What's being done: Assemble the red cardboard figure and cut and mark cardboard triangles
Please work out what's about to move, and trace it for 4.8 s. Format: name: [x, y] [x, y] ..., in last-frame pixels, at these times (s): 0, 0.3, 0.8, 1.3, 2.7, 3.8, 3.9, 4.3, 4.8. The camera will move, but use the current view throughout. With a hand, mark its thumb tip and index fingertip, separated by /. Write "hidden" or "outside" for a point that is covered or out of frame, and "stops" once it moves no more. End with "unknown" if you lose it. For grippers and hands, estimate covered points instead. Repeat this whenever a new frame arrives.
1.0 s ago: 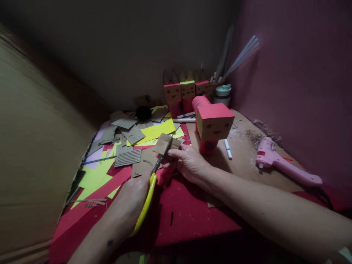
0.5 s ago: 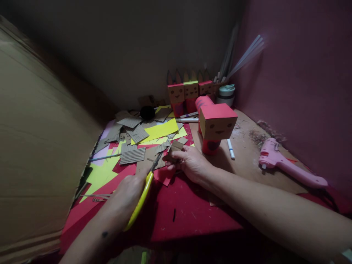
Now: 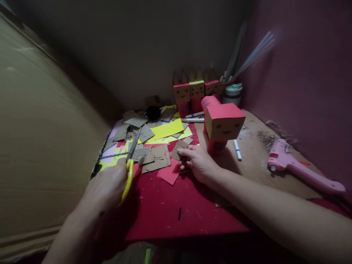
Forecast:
scissors with yellow and red handles: [130, 160] [127, 163] [121, 160] stops
small cardboard strip: [149, 158] [149, 158] [155, 180] [158, 171] [165, 156] [166, 167] [162, 168] [164, 165] [162, 164]
small cardboard piece: [179, 150] [177, 155] [176, 156] [176, 160] [172, 152] [171, 182] [172, 183] [171, 179] [173, 178]
left hand: [131, 171]/[130, 172] [131, 161]/[128, 160] [151, 169]/[145, 174] [159, 174]/[153, 183] [164, 164]/[163, 160] [152, 163]/[159, 164] [154, 161]/[158, 158] [161, 165]/[156, 174] [163, 166]/[159, 176]
right hand: [176, 153]/[181, 153] [175, 155]/[177, 147] [176, 156]/[176, 149] [177, 159]/[169, 150] [165, 158]/[170, 160] [161, 178]/[168, 175] [162, 180]/[167, 177] [163, 172]/[165, 174] [160, 169]/[166, 174]

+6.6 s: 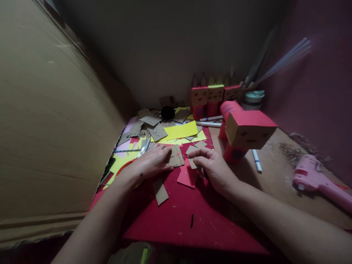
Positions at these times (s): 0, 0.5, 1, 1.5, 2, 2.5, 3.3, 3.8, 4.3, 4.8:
small cardboard piece: [194, 161] [190, 167] [180, 176] hidden hidden hidden hidden hidden hidden hidden
large cardboard square: [173, 156] [164, 137] [179, 154] [181, 165] [190, 140] [186, 155] [185, 152] [187, 147] [181, 147] [184, 157]
left hand: [171, 167]/[171, 158] [151, 138]/[154, 142] [161, 142]/[162, 147] [175, 150]/[177, 150] [179, 170]/[185, 164] [174, 184]/[177, 169] [152, 186]/[154, 181] [179, 143]/[172, 154] [177, 152]/[175, 155] [179, 157]/[182, 151]
right hand: [192, 160]/[191, 157] [190, 166]/[186, 162] [183, 160]/[180, 158] [189, 162]/[185, 141] [196, 144]/[198, 145] [194, 152]/[193, 147] [193, 147]/[195, 147] [189, 157]/[189, 144] [188, 165]/[186, 151] [189, 155]/[188, 146]

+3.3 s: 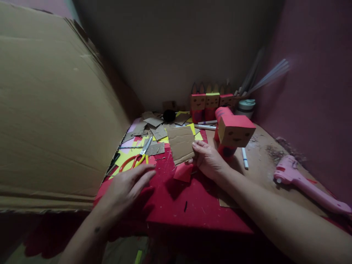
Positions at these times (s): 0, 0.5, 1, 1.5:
left hand: [154, 172]/[155, 171] [178, 140]/[172, 149] [176, 147]/[174, 150] [177, 152]/[180, 147]
right hand: [189, 143]/[191, 144] [185, 151]/[186, 142] [184, 158]/[183, 148] [186, 150]/[186, 143]

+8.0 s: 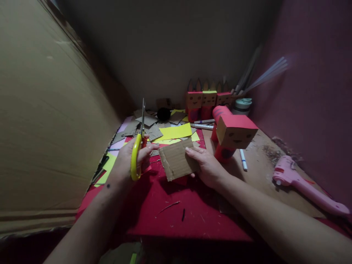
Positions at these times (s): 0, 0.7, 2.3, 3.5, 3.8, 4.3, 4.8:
scissors with yellow and red handles: [140, 142] [147, 147] [146, 147] [143, 145] [145, 146] [135, 145] [142, 184]
large cardboard square: [179, 159] [177, 155] [175, 149] [174, 154] [174, 163] [179, 147] [175, 127]
left hand: [160, 145]/[153, 140] [167, 156]/[161, 142] [164, 154]/[162, 146] [161, 153]/[158, 143] [162, 156]/[158, 141] [153, 148]/[153, 143] [142, 186]/[146, 181]
right hand: [183, 149]/[179, 153] [179, 161]/[178, 154] [181, 158]/[183, 155] [177, 167]/[177, 161] [179, 168]/[177, 165] [182, 154]/[182, 152] [175, 134]/[184, 134]

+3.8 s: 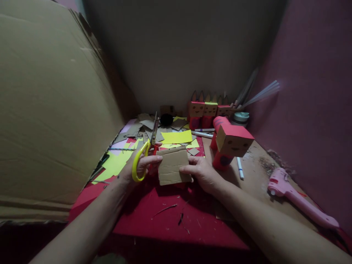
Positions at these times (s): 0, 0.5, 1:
scissors with yellow and red handles: [149, 147] [139, 146] [140, 185]
large cardboard square: [174, 166] [180, 151] [178, 132]
left hand: [164, 157]/[161, 144] [156, 150]/[155, 145] [140, 187]/[144, 183]
right hand: [179, 170]/[177, 168] [183, 157]/[183, 156] [178, 138]/[186, 139]

